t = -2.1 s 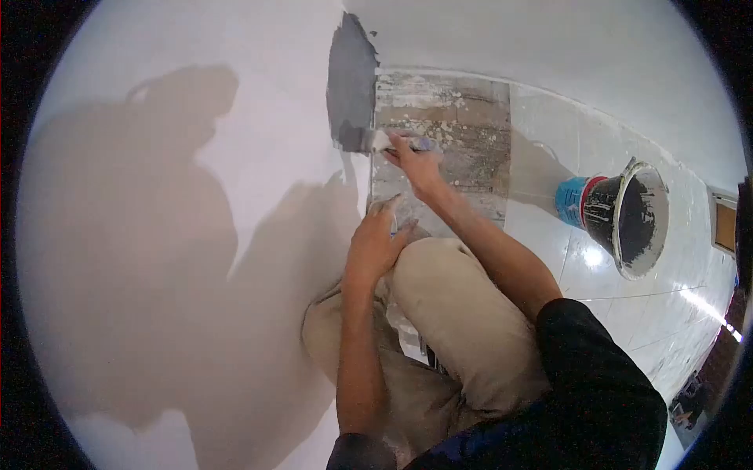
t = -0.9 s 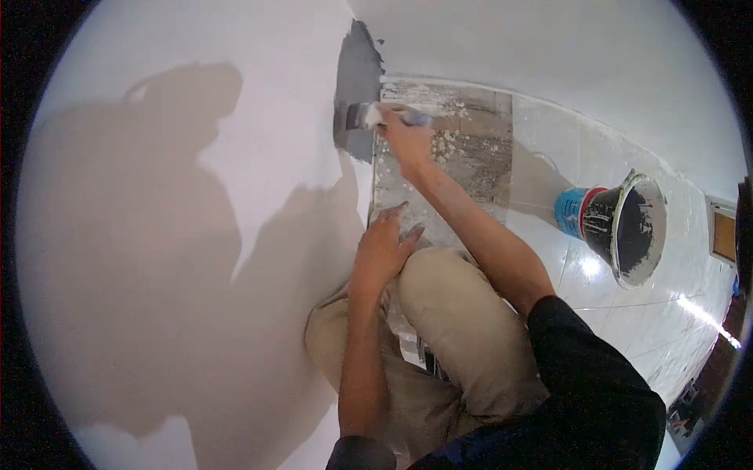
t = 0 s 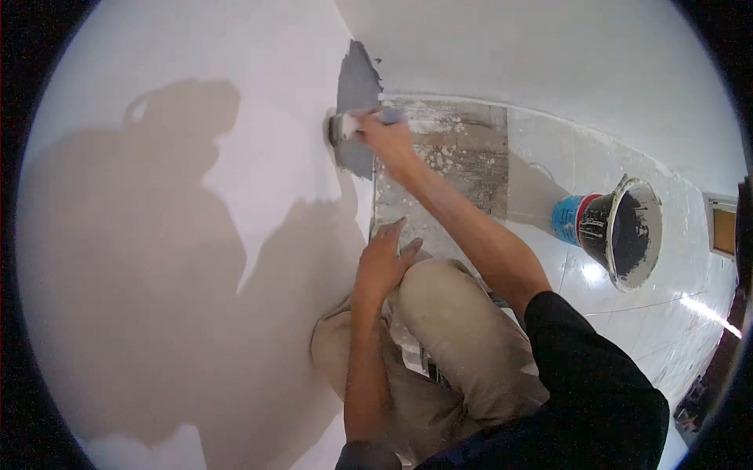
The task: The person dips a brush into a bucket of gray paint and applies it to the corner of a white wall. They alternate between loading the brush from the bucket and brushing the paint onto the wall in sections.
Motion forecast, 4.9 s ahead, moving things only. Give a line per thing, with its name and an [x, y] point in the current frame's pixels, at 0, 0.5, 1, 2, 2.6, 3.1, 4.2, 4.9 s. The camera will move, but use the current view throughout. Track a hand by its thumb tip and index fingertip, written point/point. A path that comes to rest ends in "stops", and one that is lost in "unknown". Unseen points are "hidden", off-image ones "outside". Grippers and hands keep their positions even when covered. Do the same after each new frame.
paintbrush with a blue and white handle: [362, 122] [372, 107] [363, 86] [360, 90] [530, 109] [653, 262] [630, 229] [652, 241]
right hand: [360, 120]/[358, 119] [370, 100]/[368, 102] [361, 81]/[364, 79] [361, 85]/[363, 84] [547, 116]/[536, 105] [645, 283]/[647, 269] [630, 229]/[628, 225] [658, 245]/[656, 240]

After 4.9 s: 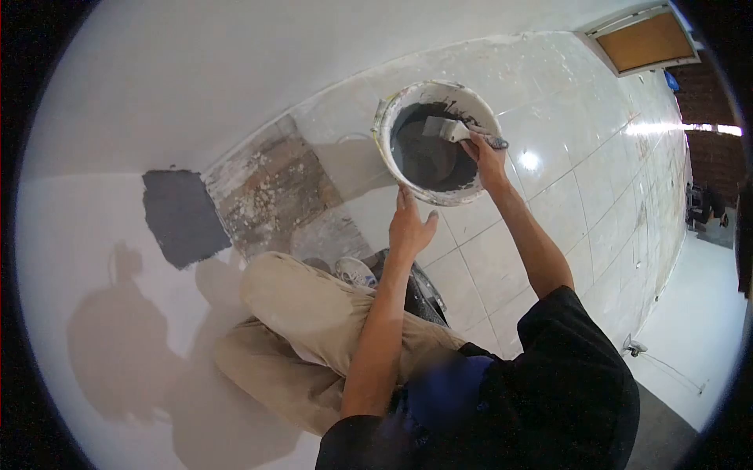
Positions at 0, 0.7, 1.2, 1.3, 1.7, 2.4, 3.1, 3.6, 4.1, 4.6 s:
paintbrush with a blue and white handle: [464, 134] [487, 130] [184, 157] [169, 167] [154, 171] [143, 181] [154, 167] [148, 176] [140, 178] [153, 183]
left hand: [437, 213]/[400, 184] [266, 349]/[242, 322] [279, 280]/[274, 266] [283, 284]/[281, 266] [286, 267]/[277, 245] [291, 263]/[279, 243] [288, 265]/[283, 251] [282, 257]/[278, 244] [281, 258]/[279, 248] [295, 257]/[289, 244]
right hand: [474, 133]/[471, 129] [503, 138]/[498, 126] [186, 155]/[187, 148] [168, 164]/[171, 157] [152, 170]/[159, 164] [144, 181]/[142, 180] [151, 164]/[155, 160] [148, 172]/[150, 170] [139, 174]/[141, 171] [153, 178]/[157, 175]

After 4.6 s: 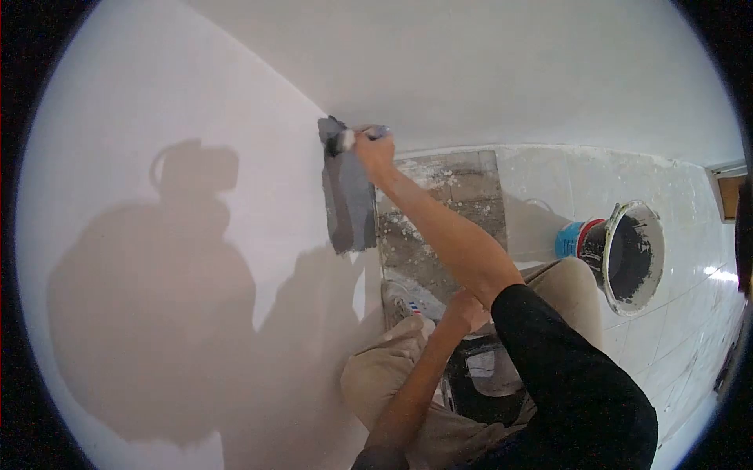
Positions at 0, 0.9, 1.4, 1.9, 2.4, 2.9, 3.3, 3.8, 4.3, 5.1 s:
paintbrush with a blue and white handle: [355, 139] [353, 153] [360, 141] [341, 135] [340, 123] [335, 123] [332, 121] [334, 118] [342, 121] [334, 119]
right hand: [360, 134]/[365, 133] [357, 148]/[357, 148] [365, 137]/[362, 137] [346, 131]/[344, 129] [347, 121]/[341, 121] [343, 127]/[337, 127] [341, 126]/[334, 124] [341, 127]/[334, 125] [351, 124]/[344, 127] [339, 116]/[336, 117]

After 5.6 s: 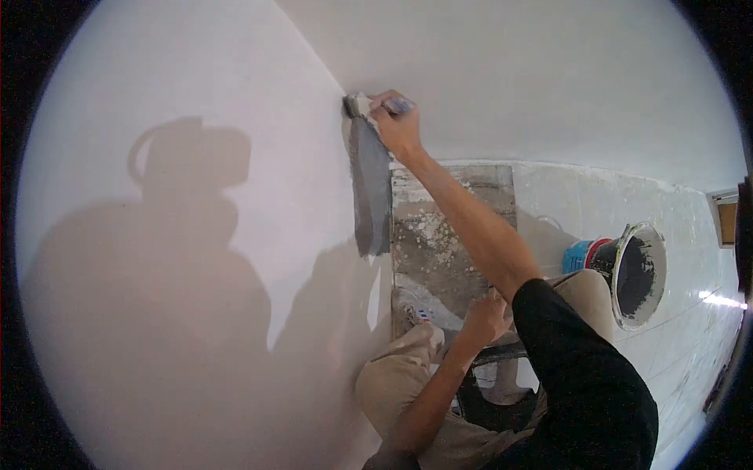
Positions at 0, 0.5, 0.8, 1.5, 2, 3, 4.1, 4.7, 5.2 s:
paintbrush with a blue and white handle: [373, 106] [398, 139] [399, 160] [388, 215] [468, 213] [652, 286] [673, 288] [644, 327] [651, 308]
left hand: [509, 318]/[500, 300] [502, 316]/[500, 300] [499, 317]/[497, 301] [498, 321]/[497, 304] [493, 324]/[488, 308] [635, 312]/[621, 281] [638, 299]/[610, 282] [636, 299]/[607, 281] [633, 298]/[607, 277]
right hand: [378, 108]/[373, 108] [396, 139]/[398, 138] [400, 159]/[402, 160] [388, 212]/[390, 213] [489, 216]/[485, 209] [649, 301]/[649, 291] [675, 295]/[673, 290] [643, 332]/[645, 326] [654, 312]/[652, 315]

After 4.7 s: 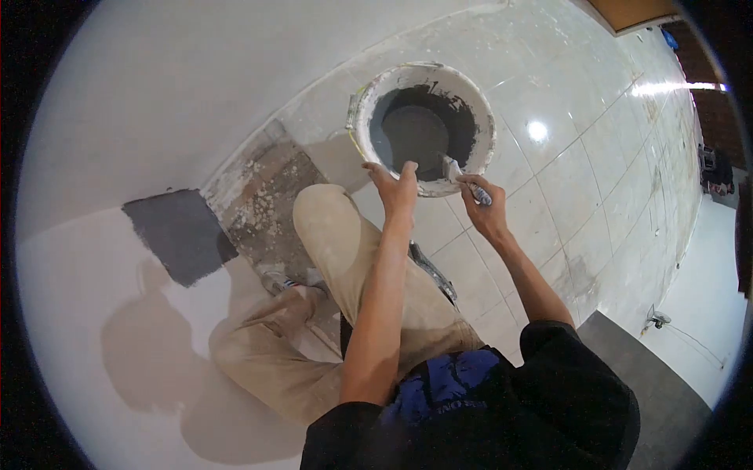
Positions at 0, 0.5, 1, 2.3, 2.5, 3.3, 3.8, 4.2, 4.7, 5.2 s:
paintbrush with a blue and white handle: [462, 181] [458, 152] [457, 148] [297, 114] [162, 185] [131, 197] [131, 200] [113, 218] stops
left hand: [410, 162]/[367, 165] [414, 160]/[364, 162] [413, 159]/[363, 162] [254, 270]/[245, 255] [269, 271]/[261, 256] [263, 256]/[259, 243] stops
right hand: [465, 188]/[463, 179] [466, 155]/[468, 159] [468, 162]/[464, 163] [326, 118]/[311, 112] [170, 179]/[170, 173] [130, 195]/[133, 191] [127, 194]/[132, 190] [114, 215]/[114, 214] stops

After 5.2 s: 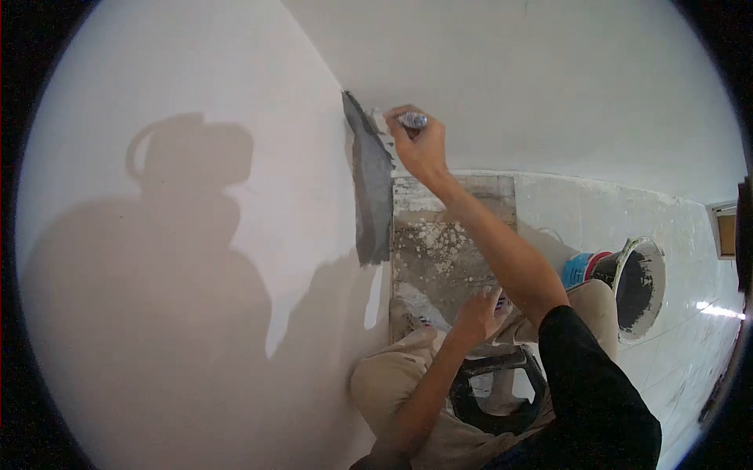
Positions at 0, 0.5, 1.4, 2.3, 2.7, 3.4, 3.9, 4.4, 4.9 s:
paintbrush with a blue and white handle: [388, 122] [399, 112] [388, 135] [385, 153] [392, 116] [369, 114] [376, 113] [425, 192] [494, 192]
left hand: [506, 312]/[496, 288] [502, 316]/[493, 297] [502, 314]/[497, 296] [497, 310]/[490, 294] [500, 310]/[496, 291] [501, 309]/[495, 294] [497, 309]/[491, 294] [503, 311]/[491, 290] [491, 305]/[477, 280]
right hand: [392, 120]/[389, 119] [403, 102]/[406, 102] [394, 126]/[395, 125] [387, 139]/[393, 137] [393, 105]/[397, 106] [377, 104]/[375, 105] [388, 104]/[388, 111] [439, 168]/[436, 181] [524, 197]/[512, 186]

